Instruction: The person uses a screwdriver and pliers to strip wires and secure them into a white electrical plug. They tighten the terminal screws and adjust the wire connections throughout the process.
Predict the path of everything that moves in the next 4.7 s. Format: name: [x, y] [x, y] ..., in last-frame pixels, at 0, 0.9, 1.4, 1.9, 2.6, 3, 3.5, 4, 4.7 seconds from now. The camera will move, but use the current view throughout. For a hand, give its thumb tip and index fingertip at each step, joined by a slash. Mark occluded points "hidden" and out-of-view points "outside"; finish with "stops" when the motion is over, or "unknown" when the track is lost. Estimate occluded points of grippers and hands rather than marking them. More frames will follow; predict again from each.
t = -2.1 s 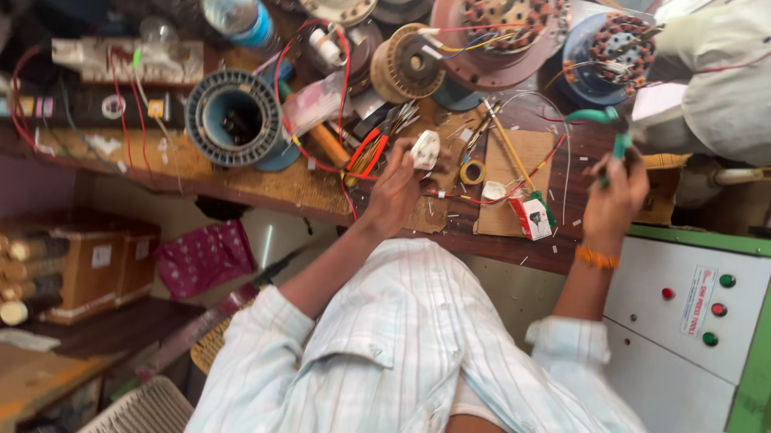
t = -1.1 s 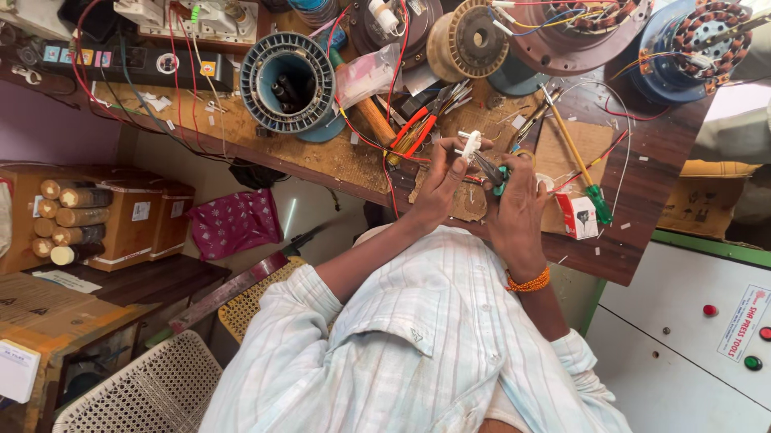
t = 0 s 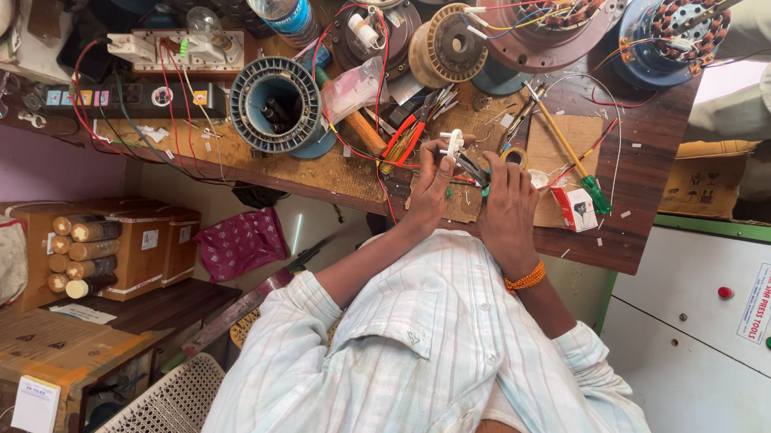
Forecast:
white electrical plug: [454, 146] [509, 131] [513, 109] [515, 110] [458, 138] [448, 118] [431, 101] [406, 85] [474, 76]
teal-handled pliers: [478, 176] [534, 161] [530, 147] [530, 151] [488, 161] [479, 144] [465, 136] [497, 138] [528, 109]
left hand: [446, 157]/[454, 146] [492, 121]/[488, 142] [506, 109]/[501, 118] [507, 110]/[501, 113] [443, 127]/[450, 145] [437, 110]/[442, 124] [421, 98]/[440, 84] [387, 86]/[416, 63] [458, 75]/[477, 57]
right hand: [491, 196]/[488, 152] [525, 182]/[541, 158] [534, 166]/[539, 144] [528, 164]/[533, 137] [491, 181]/[489, 142] [480, 159]/[485, 130] [470, 153]/[471, 127] [476, 137]/[479, 134] [533, 135]/[531, 85]

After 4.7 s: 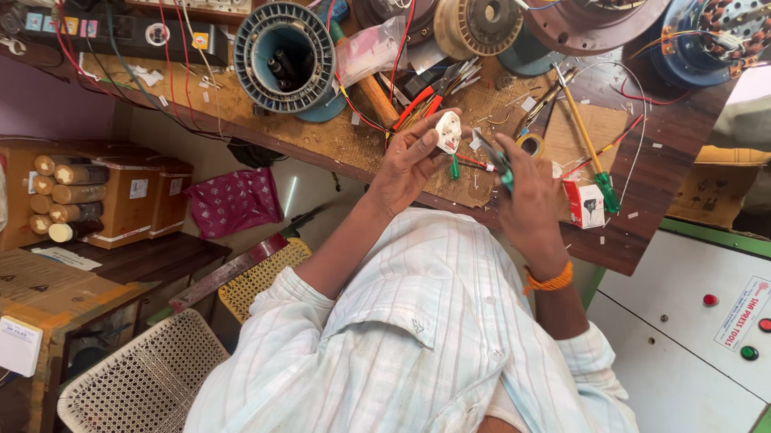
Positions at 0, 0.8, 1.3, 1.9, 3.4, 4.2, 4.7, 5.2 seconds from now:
white electrical plug: [448, 132] [433, 190] [439, 168] [487, 141] [515, 204] [513, 231] [502, 235] [496, 225]
teal-handled pliers: [499, 162] [483, 180] [498, 174] [505, 180] [494, 205] [519, 197] [507, 200] [496, 198]
left hand: [432, 133]/[453, 110] [424, 197]/[435, 165] [437, 182]/[439, 142] [495, 176]/[484, 107] [524, 242]/[534, 170] [511, 262]/[524, 203] [501, 270]/[515, 209] [494, 263]/[518, 195]
right hand: [502, 185]/[503, 141] [489, 219]/[475, 181] [498, 211]/[490, 171] [512, 229]/[545, 165] [586, 291]/[583, 248] [605, 293]/[592, 236] [564, 282]/[577, 252] [554, 280]/[571, 245]

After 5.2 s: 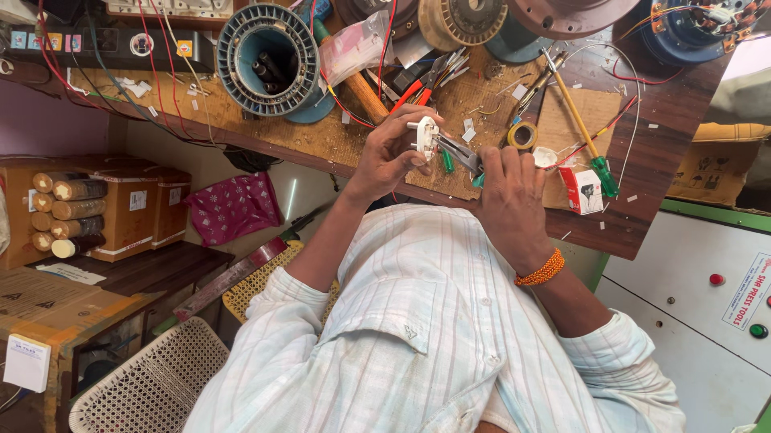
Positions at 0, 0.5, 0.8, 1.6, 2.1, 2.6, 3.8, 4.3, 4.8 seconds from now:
white electrical plug: [425, 137] [411, 120] [398, 106] [428, 154] [449, 159] [472, 163] [487, 122] [485, 161] [507, 153]
teal-handled pliers: [469, 161] [466, 159] [494, 137] [494, 122] stops
small red and white box: [582, 190] [582, 190] [582, 190] [582, 190] [582, 190] [582, 190] [582, 190] [582, 190] [618, 197]
thin white wire: [637, 84] [637, 84] [637, 84] [637, 84] [637, 84] [637, 84] [670, 126] [661, 122] [661, 122]
left hand: [423, 158]/[440, 120] [410, 135]/[423, 97] [401, 125]/[391, 83] [434, 171]/[426, 137] [454, 180]/[447, 141] [474, 182]/[467, 145] [497, 115]/[488, 91] [483, 141]/[488, 140] [538, 149]/[525, 151]
right hand: [477, 183]/[481, 155] [485, 190]/[476, 152] [484, 142]/[498, 127] [439, 166]/[442, 158] [461, 172]/[464, 164] [481, 175]/[488, 165] [707, 131]/[696, 132] [681, 112]/[676, 114] [625, 177]/[651, 169]

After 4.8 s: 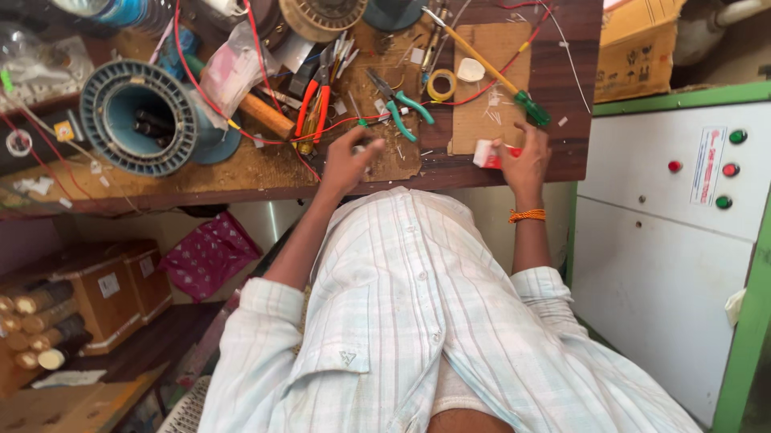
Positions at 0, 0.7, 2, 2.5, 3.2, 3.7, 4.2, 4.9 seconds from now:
white electrical plug: [359, 150] hidden [391, 121] [361, 157] [337, 141] [343, 154] [354, 157] [364, 167]
small red and white box: [495, 154] [613, 139] hidden hidden hidden hidden hidden hidden
red and black wire with yellow tape: [473, 97] [490, 95] [425, 139] [454, 172] [420, 162] [402, 144] [428, 176] [434, 181]
left hand: [387, 136]/[381, 140] [525, 86]/[528, 81] [402, 109]/[413, 112] [360, 162]/[374, 113] [339, 156]/[335, 116] [345, 167]/[346, 136] [358, 170]/[350, 129] [360, 170]/[359, 151]
right hand: [494, 131]/[517, 114] [677, 136]/[694, 128] [429, 121]/[417, 114] [416, 113]/[415, 106] [372, 150]/[376, 149] [369, 165]/[373, 165] [384, 166]/[386, 166] [382, 167]/[420, 102]

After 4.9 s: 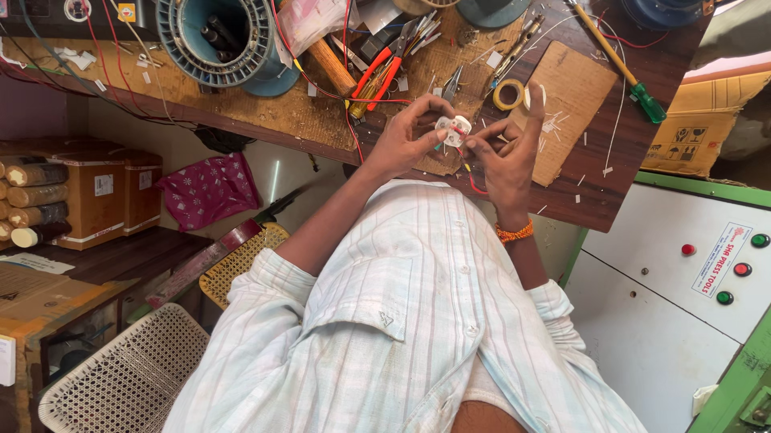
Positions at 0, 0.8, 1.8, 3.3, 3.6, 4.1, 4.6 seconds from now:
white electrical plug: [452, 131] [487, 115] [532, 92] [445, 131] [441, 119] [440, 120] [457, 138]
red and black wire with yellow tape: [472, 180] [494, 126] [533, 83] [463, 136] [463, 120] [459, 120] [469, 132]
left hand: [448, 132]/[451, 114] [488, 111]/[485, 102] [531, 92]/[536, 47] [445, 143]/[424, 91] [448, 140]/[412, 73] [451, 131]/[455, 97] [461, 144]/[461, 124]
right hand: [470, 137]/[534, 84] [491, 132]/[529, 91] [530, 85]/[540, 76] [464, 142]/[463, 142] [477, 118]/[480, 117] [465, 118]/[468, 113] [479, 127]/[476, 124]

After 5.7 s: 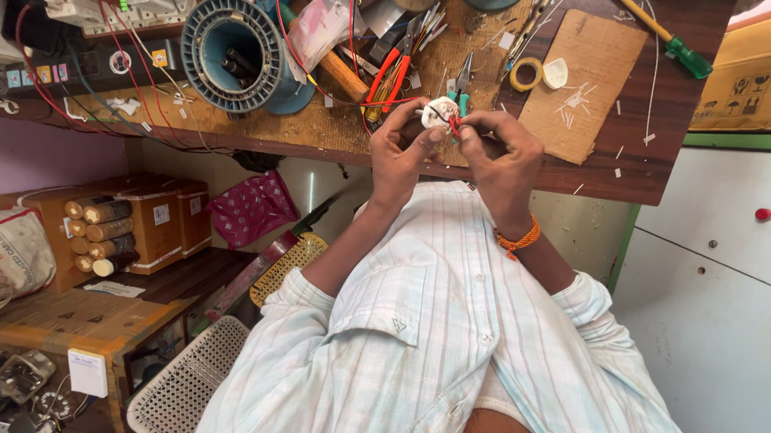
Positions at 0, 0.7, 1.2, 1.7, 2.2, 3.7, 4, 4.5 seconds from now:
white electrical plug: [440, 115] [413, 136] [391, 136] [393, 124] [372, 124] [327, 134] [338, 134] [329, 120]
small green screwdriver: [434, 115] [434, 115] [434, 115] [434, 115] [434, 115] [434, 115] [468, 91] [551, 32]
red and black wire with yellow tape: [455, 125] [424, 147] [402, 141] [405, 129] [385, 125] [390, 138] [394, 135] [379, 125]
left hand: [439, 128]/[431, 100] [417, 150]/[408, 114] [399, 148]/[386, 113] [406, 138]/[390, 98] [379, 132]/[382, 104] [332, 134]/[334, 113] [342, 135]/[347, 114] [333, 124]/[336, 92]
right hand: [467, 127]/[468, 120] [432, 148]/[431, 139] [410, 145]/[410, 139] [409, 133]/[412, 126] [388, 128]/[400, 131] [412, 104]/[417, 95] [395, 118]/[366, 108] [413, 49]/outside

